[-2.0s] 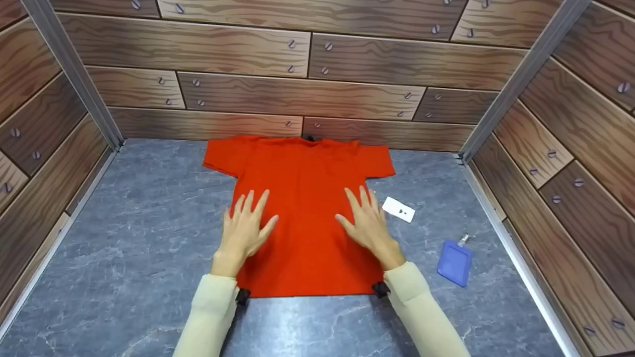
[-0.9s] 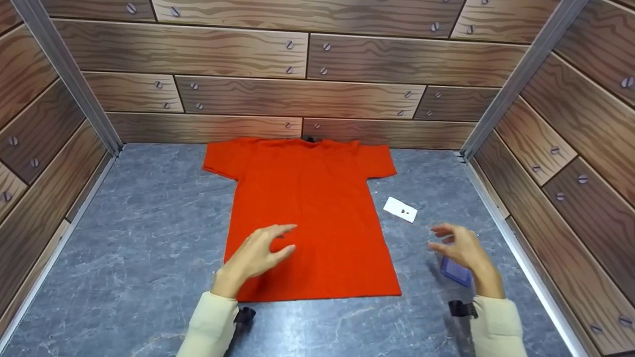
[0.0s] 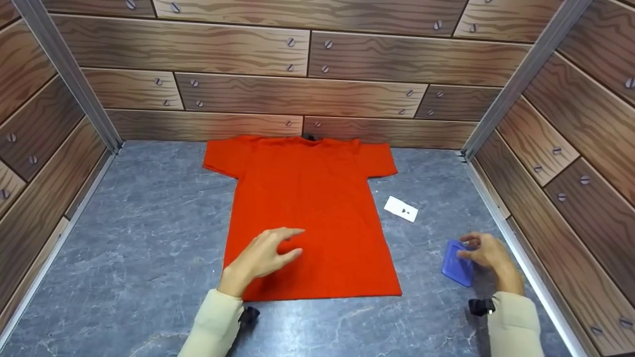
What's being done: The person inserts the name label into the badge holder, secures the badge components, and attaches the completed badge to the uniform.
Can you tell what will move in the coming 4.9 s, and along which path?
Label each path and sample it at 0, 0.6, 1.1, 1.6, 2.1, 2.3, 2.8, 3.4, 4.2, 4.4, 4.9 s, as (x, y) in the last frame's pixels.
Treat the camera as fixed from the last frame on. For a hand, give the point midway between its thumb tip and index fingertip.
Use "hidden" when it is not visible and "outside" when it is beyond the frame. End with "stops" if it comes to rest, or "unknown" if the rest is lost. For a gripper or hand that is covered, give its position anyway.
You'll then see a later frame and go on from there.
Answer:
blue plastic badge holder: (458, 263) (456, 264) (448, 265) (411, 254) (353, 246) (337, 248) (320, 252) (311, 246) (305, 239) (303, 240) (301, 234)
metal badge clip with clear strap: hidden (469, 241) hidden hidden hidden hidden (330, 213) (329, 212) (329, 213) (329, 229) (330, 228)
left hand: (312, 244) (314, 245) (313, 243) (315, 244) (317, 244) (320, 247) (326, 251) (322, 251) (312, 247) (311, 246) (308, 240)
right hand: (465, 250) (463, 249) (456, 248) (425, 239) (369, 228) (351, 229) (333, 233) (331, 229) (340, 218) (338, 216) (339, 231)

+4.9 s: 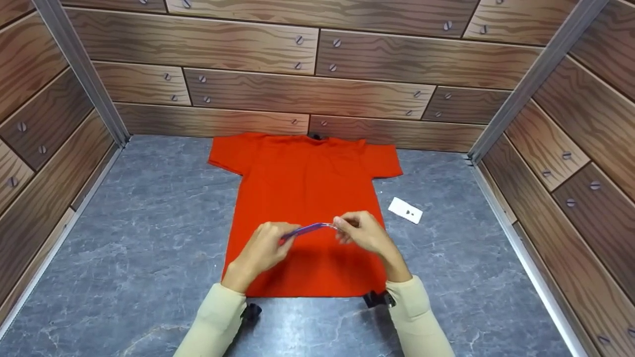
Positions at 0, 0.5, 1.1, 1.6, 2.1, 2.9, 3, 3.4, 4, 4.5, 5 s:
metal badge clip with clear strap: (333, 226) (331, 226) (328, 227) (325, 228) (318, 233) (316, 233) (315, 232) (314, 230) (313, 229) (312, 231) hidden
left hand: (310, 238) (310, 234) (309, 237) (320, 238) (323, 236) stops
right hand: (342, 229) (339, 234) (335, 234) (332, 234) (326, 238) (324, 237) (324, 237) (323, 236) stops

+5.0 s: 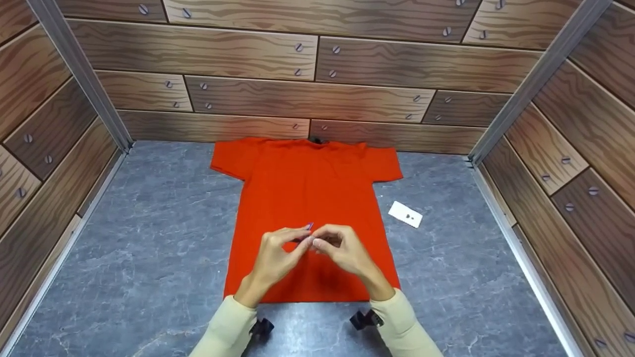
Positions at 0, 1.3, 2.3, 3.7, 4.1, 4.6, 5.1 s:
blue plastic badge holder: (306, 234) (309, 248) (311, 249) (301, 246) stops
left hand: (323, 239) (321, 241) (318, 239) (311, 232) (310, 230) (312, 233) (320, 237)

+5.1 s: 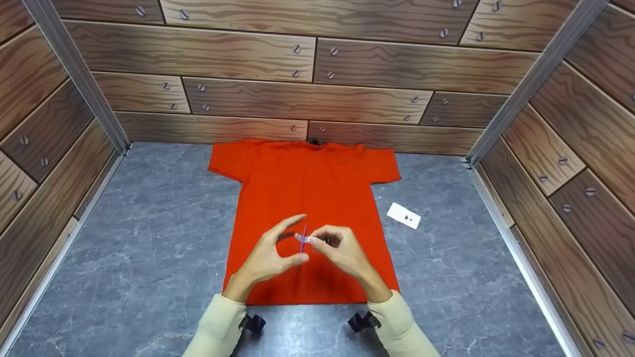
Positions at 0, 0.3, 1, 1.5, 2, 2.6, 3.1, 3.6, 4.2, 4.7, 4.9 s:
blue plastic badge holder: (303, 244) (302, 243) (295, 243) (293, 243) (292, 243) (291, 242) (289, 241) stops
metal badge clip with clear strap: (306, 239) (306, 239) (310, 241) (311, 241) (311, 242) (318, 242) (328, 238) (337, 237) (357, 236) (366, 238) (363, 240)
right hand: (318, 244) (318, 244) (319, 245) (323, 245) (322, 247) (326, 246) (337, 243) (346, 243) (365, 242) (376, 243) (372, 246)

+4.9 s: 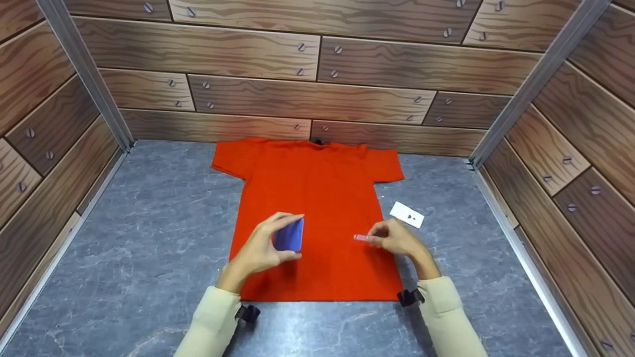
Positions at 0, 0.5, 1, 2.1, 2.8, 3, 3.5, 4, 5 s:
blue plastic badge holder: (289, 236) (288, 237) (288, 237) (289, 236) (301, 244) (304, 245) (306, 244) (311, 240) (310, 239)
right hand: (375, 243) (372, 243) (370, 244) (357, 233) (325, 243) (323, 246) (328, 247) (338, 242) (337, 242)

